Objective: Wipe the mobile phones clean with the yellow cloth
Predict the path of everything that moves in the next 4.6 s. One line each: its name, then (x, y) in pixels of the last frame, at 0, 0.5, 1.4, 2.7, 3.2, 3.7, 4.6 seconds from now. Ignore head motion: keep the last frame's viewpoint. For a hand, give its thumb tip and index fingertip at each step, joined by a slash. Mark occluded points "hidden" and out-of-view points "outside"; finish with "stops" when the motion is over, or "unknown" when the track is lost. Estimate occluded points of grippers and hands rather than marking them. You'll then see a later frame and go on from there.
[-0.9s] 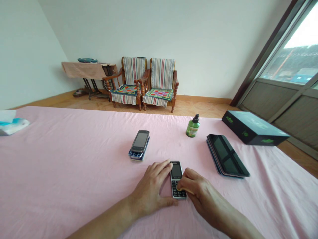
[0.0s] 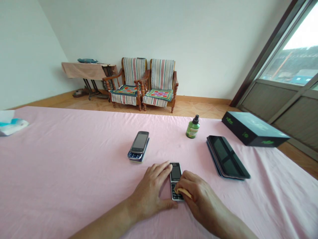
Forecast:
yellow cloth: (184, 192) (190, 184) (189, 193) (198, 185) (191, 191) (186, 193) (188, 193)
right hand: (182, 190)/(179, 201) (187, 183)/(181, 188) (188, 194)/(182, 199) (191, 188)/(186, 191) (190, 193)/(183, 196) (181, 191)/(178, 199) (184, 193)/(179, 200)

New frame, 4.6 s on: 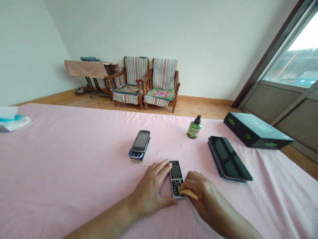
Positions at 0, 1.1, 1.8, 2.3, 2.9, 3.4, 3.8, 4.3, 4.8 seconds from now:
yellow cloth: (189, 193) (192, 192) (193, 193) (187, 195) (189, 195) (184, 197) (191, 196) (198, 195) (191, 197)
right hand: (184, 193)/(179, 200) (188, 190)/(183, 199) (187, 192)/(182, 198) (181, 193)/(177, 199) (184, 194)/(179, 200) (178, 194)/(174, 200) (189, 194)/(181, 198) (194, 192)/(187, 196) (183, 193)/(179, 201)

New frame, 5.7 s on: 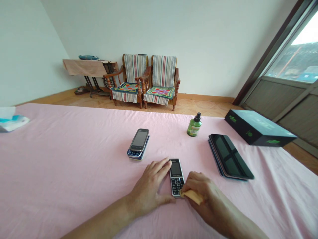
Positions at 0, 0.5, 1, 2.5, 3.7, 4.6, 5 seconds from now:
yellow cloth: (193, 196) (187, 197) (185, 199) (183, 199) (203, 181) (193, 197) (195, 190)
left hand: (177, 205)/(174, 163) (179, 205)/(174, 163) (178, 204)/(174, 163) (175, 200)/(175, 164) stops
right hand: (185, 193)/(179, 201) (179, 193)/(175, 201) (178, 195)/(174, 204) (180, 196)/(175, 201) (196, 181)/(194, 185) (190, 195)/(187, 204) (192, 192)/(185, 193)

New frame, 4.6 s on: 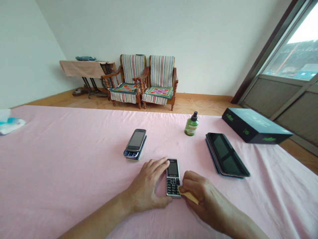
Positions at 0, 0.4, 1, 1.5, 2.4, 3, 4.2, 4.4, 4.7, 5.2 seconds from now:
yellow cloth: (189, 196) (191, 189) (186, 199) (187, 189) (180, 194) (183, 180) (182, 183) (178, 187) (176, 191) (180, 201)
left hand: (169, 201)/(171, 164) (170, 201)/(171, 164) (170, 201)/(171, 164) (172, 201)/(172, 164) (171, 201)/(170, 163) (168, 192)/(169, 163) (173, 204)/(169, 162) stops
right hand: (186, 194)/(183, 203) (188, 191)/(181, 192) (183, 195)/(178, 206) (185, 186)/(177, 189) (177, 194)/(170, 199) (182, 182)/(176, 179) (181, 182)/(173, 182) (176, 185)/(169, 188) (176, 189)/(169, 197) (175, 197)/(172, 210)

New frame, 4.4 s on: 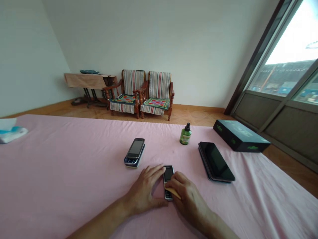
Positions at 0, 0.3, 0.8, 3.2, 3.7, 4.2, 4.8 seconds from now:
yellow cloth: (173, 192) (172, 196) (174, 204) hidden hidden (175, 187) (174, 175)
right hand: (171, 190)/(165, 193) (171, 194)/(165, 202) (171, 201)/(167, 213) unknown

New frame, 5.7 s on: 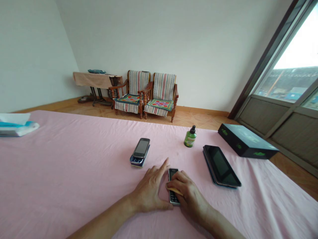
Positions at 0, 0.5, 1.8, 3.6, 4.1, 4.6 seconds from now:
yellow cloth: (175, 191) (178, 206) (189, 207) hidden hidden (186, 180)
right hand: (172, 188)/(165, 192) (173, 203)/(166, 209) (182, 204)/(177, 210) unknown

